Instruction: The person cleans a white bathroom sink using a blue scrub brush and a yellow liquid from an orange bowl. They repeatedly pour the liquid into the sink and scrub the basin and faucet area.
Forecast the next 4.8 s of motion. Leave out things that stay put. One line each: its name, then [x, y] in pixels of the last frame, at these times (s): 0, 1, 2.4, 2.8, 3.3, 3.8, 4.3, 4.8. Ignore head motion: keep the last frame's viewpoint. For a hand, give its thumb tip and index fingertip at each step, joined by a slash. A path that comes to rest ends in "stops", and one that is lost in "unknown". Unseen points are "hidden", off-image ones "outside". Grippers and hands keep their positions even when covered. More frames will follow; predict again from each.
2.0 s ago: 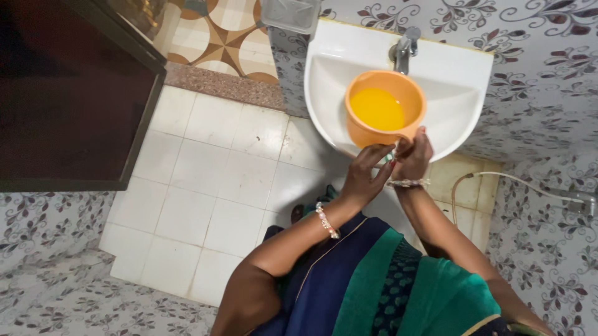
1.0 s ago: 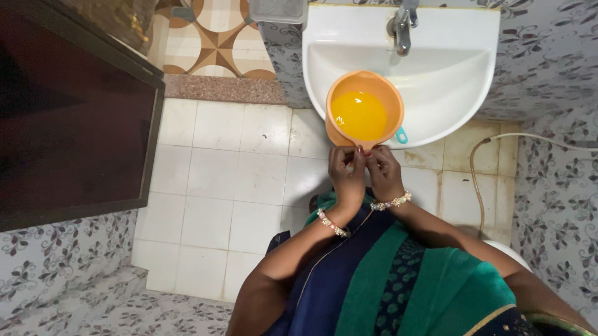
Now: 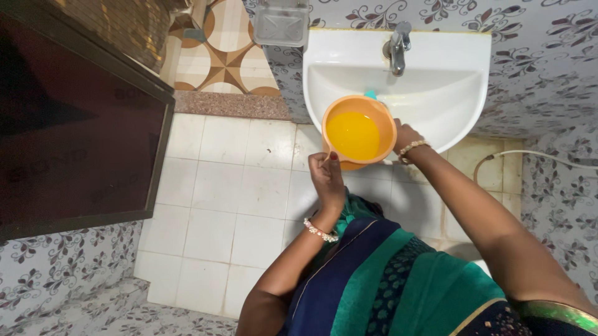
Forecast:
orange plastic mug: [358, 132] [354, 54] [308, 106] stops
turquoise scrub brush: [376, 99] [397, 74] [336, 47] [333, 45] [343, 50] [388, 50] [388, 89] [426, 46]
left hand: [334, 155]/[331, 159] [350, 43]/[328, 44] [287, 135]/[274, 132] [286, 141]/[273, 138] [285, 141]/[274, 139] [288, 140]/[278, 139] stops
right hand: [388, 134]/[396, 125] [412, 104]/[413, 90] [368, 69]/[366, 59] [358, 66]/[354, 54] [372, 73]/[368, 63] [394, 81]/[393, 66] [415, 124]/[411, 106] [456, 70]/[453, 56]

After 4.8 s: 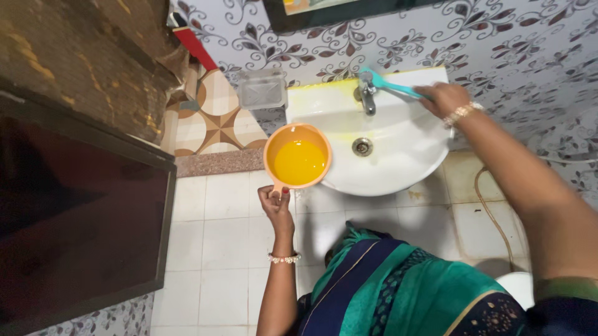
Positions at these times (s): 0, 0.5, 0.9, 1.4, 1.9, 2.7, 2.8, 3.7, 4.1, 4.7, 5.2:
orange plastic mug: [297, 156] [296, 155] [287, 156] [284, 151] [285, 150] [293, 149] stops
turquoise scrub brush: [391, 86] [389, 76] [383, 74] [380, 68] [403, 62] [395, 100] [432, 89] [423, 102] [404, 93] [396, 74] [397, 74]
left hand: [287, 188]/[275, 190] [284, 185]/[274, 188] [278, 186]/[268, 188] [274, 185]/[265, 187] [276, 186]/[266, 186] [284, 180]/[273, 184] stops
right hand: [421, 102]/[415, 90] [428, 86]/[421, 79] [422, 79]/[412, 75] [416, 74]/[405, 66] [442, 61]/[433, 53] [425, 128]/[425, 114] [437, 124]/[441, 111] [431, 131]/[435, 116] [431, 120]/[430, 106] [437, 82]/[425, 77] [443, 79]/[429, 75]

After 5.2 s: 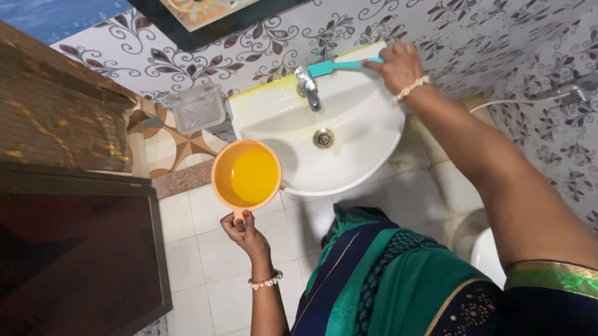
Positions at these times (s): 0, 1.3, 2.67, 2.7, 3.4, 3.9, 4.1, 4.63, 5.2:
turquoise scrub brush: [340, 65] [385, 87] [398, 93] [396, 94] [378, 100] [374, 93] [336, 78] [354, 79] [289, 100]
right hand: [387, 62]/[372, 60] [413, 113]/[411, 100] [432, 105]/[422, 94] [427, 101]/[418, 91] [408, 121]/[404, 101] [409, 110]/[403, 96] [371, 91]/[366, 80] [383, 93]/[377, 81] [313, 114]/[310, 108]

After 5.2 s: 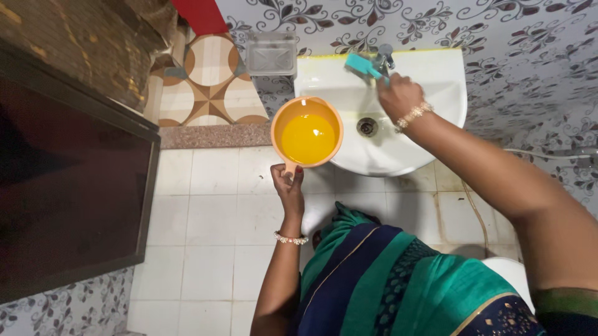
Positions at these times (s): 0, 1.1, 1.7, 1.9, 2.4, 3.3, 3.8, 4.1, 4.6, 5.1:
turquoise scrub brush: [369, 69] [354, 65] [324, 80] [366, 73] [328, 78] [374, 93] [388, 119] [451, 103] [442, 55] [410, 57]
right hand: [387, 90]/[386, 84] [381, 84]/[375, 78] [360, 97]/[349, 85] [382, 99]/[376, 87] [356, 97]/[349, 84] [388, 120]/[386, 104] [412, 155]/[409, 137] [473, 133]/[474, 118] [475, 63]/[471, 55] [443, 64]/[439, 54]

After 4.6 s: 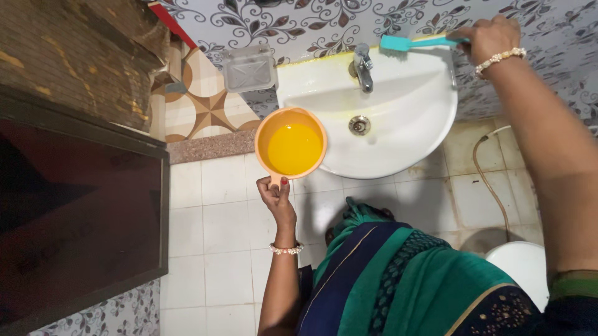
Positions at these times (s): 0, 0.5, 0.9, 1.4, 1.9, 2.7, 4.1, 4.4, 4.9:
orange plastic mug: [291, 143] [292, 144] [290, 143] [291, 144] [287, 142] [290, 144] [277, 145] [287, 142] [289, 142]
turquoise scrub brush: [419, 43] [386, 49] [375, 46] [460, 51] [309, 69] [313, 76] [340, 121] [413, 105] [330, 125]
left hand: [285, 179]/[275, 182] [285, 178]/[276, 183] [286, 179]/[275, 181] [285, 179]/[276, 181] [283, 179]/[275, 181] [280, 177]/[273, 179] [264, 180]/[254, 181] [272, 175]/[263, 176] [272, 180]/[263, 179]
right hand: [454, 47]/[448, 39] [421, 52]/[415, 42] [413, 45]/[406, 39] [502, 63]/[498, 56] [342, 75]/[329, 66] [339, 89]/[335, 82] [367, 134]/[356, 123] [440, 132]/[434, 115] [349, 144]/[348, 137]

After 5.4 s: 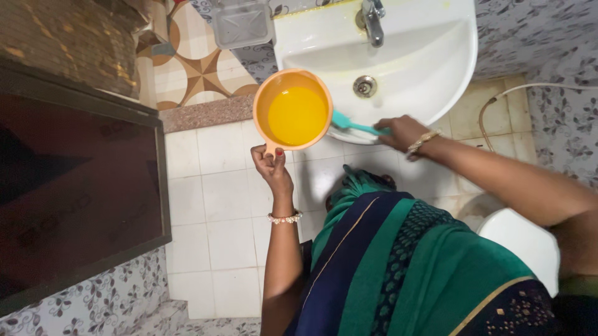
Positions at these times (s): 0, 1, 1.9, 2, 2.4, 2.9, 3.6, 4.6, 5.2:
orange plastic mug: [292, 109] [326, 89] [380, 89] [380, 89] [377, 89] [301, 81] [299, 78] [301, 80] [290, 82]
turquoise scrub brush: [356, 126] [425, 84] [414, 92] [412, 97] [413, 73] [386, 105] [381, 105] [346, 103] [417, 60]
left hand: [279, 147]/[270, 149] [303, 111]/[294, 110] [369, 105]/[354, 97] [369, 107]/[353, 99] [355, 109]/[343, 104] [284, 110]/[277, 119] [279, 114]/[274, 116] [282, 113]/[276, 120] [274, 115]/[268, 123]
right hand: [385, 140]/[382, 127] [445, 105]/[441, 102] [435, 98]/[431, 94] [433, 100]/[426, 94] [427, 100]/[426, 94] [420, 107]/[412, 102] [411, 117]/[409, 118] [349, 111]/[347, 99] [442, 87]/[440, 65]

